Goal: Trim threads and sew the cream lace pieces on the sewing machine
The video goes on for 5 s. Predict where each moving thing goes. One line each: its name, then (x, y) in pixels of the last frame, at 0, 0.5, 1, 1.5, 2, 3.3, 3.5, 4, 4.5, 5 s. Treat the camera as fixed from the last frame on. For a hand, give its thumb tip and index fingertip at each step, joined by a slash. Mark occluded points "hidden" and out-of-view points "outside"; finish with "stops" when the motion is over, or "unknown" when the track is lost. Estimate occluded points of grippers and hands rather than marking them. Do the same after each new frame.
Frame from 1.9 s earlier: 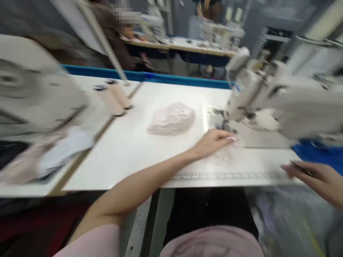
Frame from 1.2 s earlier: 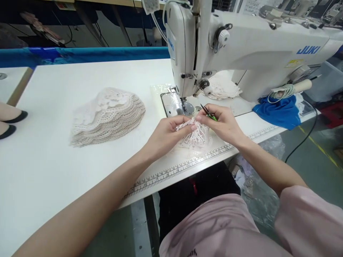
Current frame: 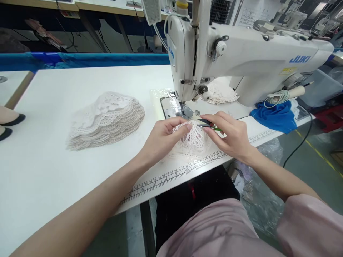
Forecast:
cream lace piece: (192, 139) (192, 140) (184, 154) (185, 158) (184, 156) (192, 143) stops
green thread snips: (209, 125) (209, 126) (200, 127) (204, 132) stops
left hand: (196, 125)/(196, 130) (195, 124)/(194, 130) (190, 130)/(191, 134) (193, 135)/(191, 138) (194, 141)/(190, 135) (185, 133)/(189, 133) stops
right hand: (205, 128)/(201, 118) (204, 129)/(200, 119) (189, 130)/(190, 132) (189, 135)/(194, 134) (191, 136)/(194, 134) (199, 136)/(196, 120) stops

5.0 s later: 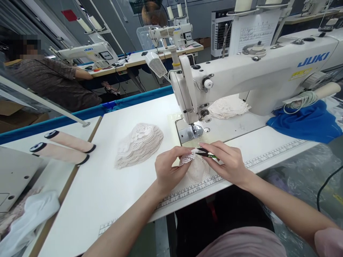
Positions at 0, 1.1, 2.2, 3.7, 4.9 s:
cream lace piece: (196, 167) (201, 171) (201, 173) (201, 178) (191, 177)
green thread snips: (207, 153) (217, 154) (217, 155) (219, 169) (212, 154)
left hand: (192, 155)/(192, 154) (197, 159)/(199, 160) (196, 159)/(200, 160) (195, 160)/(203, 160) (204, 156)/(205, 162)
right hand: (207, 156)/(199, 144) (203, 159)/(202, 154) (203, 159)/(203, 158) (220, 157)/(205, 159) (205, 153)/(203, 155)

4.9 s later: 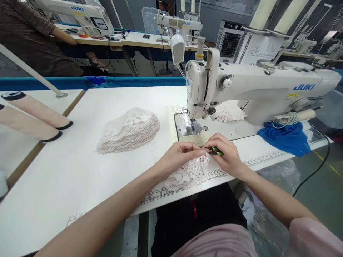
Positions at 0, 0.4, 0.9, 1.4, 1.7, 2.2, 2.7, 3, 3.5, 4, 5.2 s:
cream lace piece: (190, 170) (189, 173) (189, 170) (191, 169) (193, 170) (196, 169) (196, 161) (196, 157) (211, 156) (197, 159) (195, 166)
green thread snips: (214, 151) (211, 153) (217, 148) (217, 150) (212, 149) (216, 143) (226, 144) (232, 132) (237, 131) (247, 141) (219, 146)
left hand: (206, 151)/(205, 158) (206, 154)/(201, 161) (205, 153)/(200, 160) (205, 153)/(199, 162) (206, 153)/(200, 161) (207, 155)/(207, 161) (207, 167)/(207, 162) (204, 161)/(203, 153) (206, 164)/(199, 168) (206, 157)/(200, 164) (204, 155)/(204, 159)
right hand: (207, 148)/(204, 150) (211, 147)/(205, 149) (212, 146)/(208, 148) (205, 152)/(204, 151) (213, 145)/(206, 146) (206, 144)/(208, 148) (215, 146)/(212, 144) (222, 137)/(223, 141) (226, 130)/(228, 135) (231, 146)/(230, 137) (204, 157)/(211, 156)

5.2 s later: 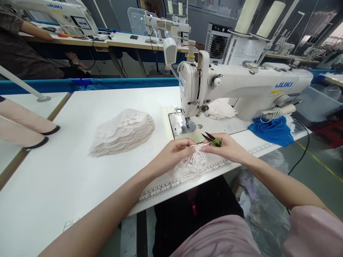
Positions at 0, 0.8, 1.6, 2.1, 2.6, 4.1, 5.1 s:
green thread snips: (213, 140) (217, 136) (214, 144) (210, 145) (215, 140) (208, 145) (208, 143)
left hand: (199, 149)/(200, 153) (200, 147)/(199, 152) (199, 145)/(195, 151) (199, 147)/(182, 158) (199, 144)/(183, 155) (197, 150)/(198, 138) (197, 147)/(195, 136)
right hand: (199, 151)/(206, 150) (205, 144)/(206, 139) (203, 144)/(202, 143) (199, 145)/(200, 145) (205, 142)/(207, 143) (205, 149)/(202, 149) (205, 147)/(204, 148)

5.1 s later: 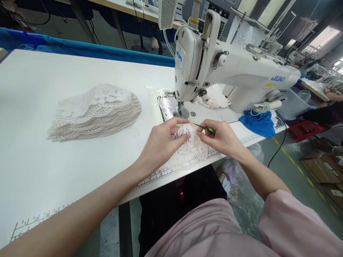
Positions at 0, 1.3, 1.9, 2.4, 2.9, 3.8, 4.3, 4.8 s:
cream lace piece: (185, 145) hidden hidden (188, 144) (187, 146) (182, 137) stops
green thread snips: (206, 129) outside (299, 149) (251, 130) (224, 119) (229, 115) stops
right hand: (200, 134)/(199, 136) outside unknown

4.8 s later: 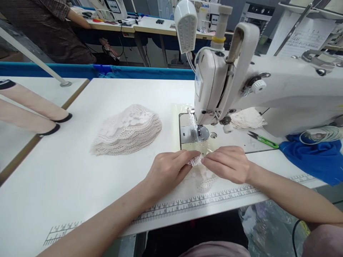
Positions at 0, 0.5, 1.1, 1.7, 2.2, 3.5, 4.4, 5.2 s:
cream lace piece: (197, 175) (198, 179) (201, 184) (204, 172) (204, 164) (204, 155) (204, 152) (200, 142)
left hand: (188, 159)/(198, 156) (190, 160)/(199, 158) (187, 167)/(201, 165) (197, 158)/(197, 147) (199, 161)/(203, 152) (198, 150)/(205, 142) (199, 148)/(203, 140) (193, 162)/(193, 163)
right hand: (208, 162)/(203, 167) (201, 163)/(202, 161) (208, 179)/(208, 179) (200, 148)/(201, 150) (213, 138)/(216, 137) (212, 141)/(209, 141) (213, 139)/(205, 133) (215, 154)/(215, 157)

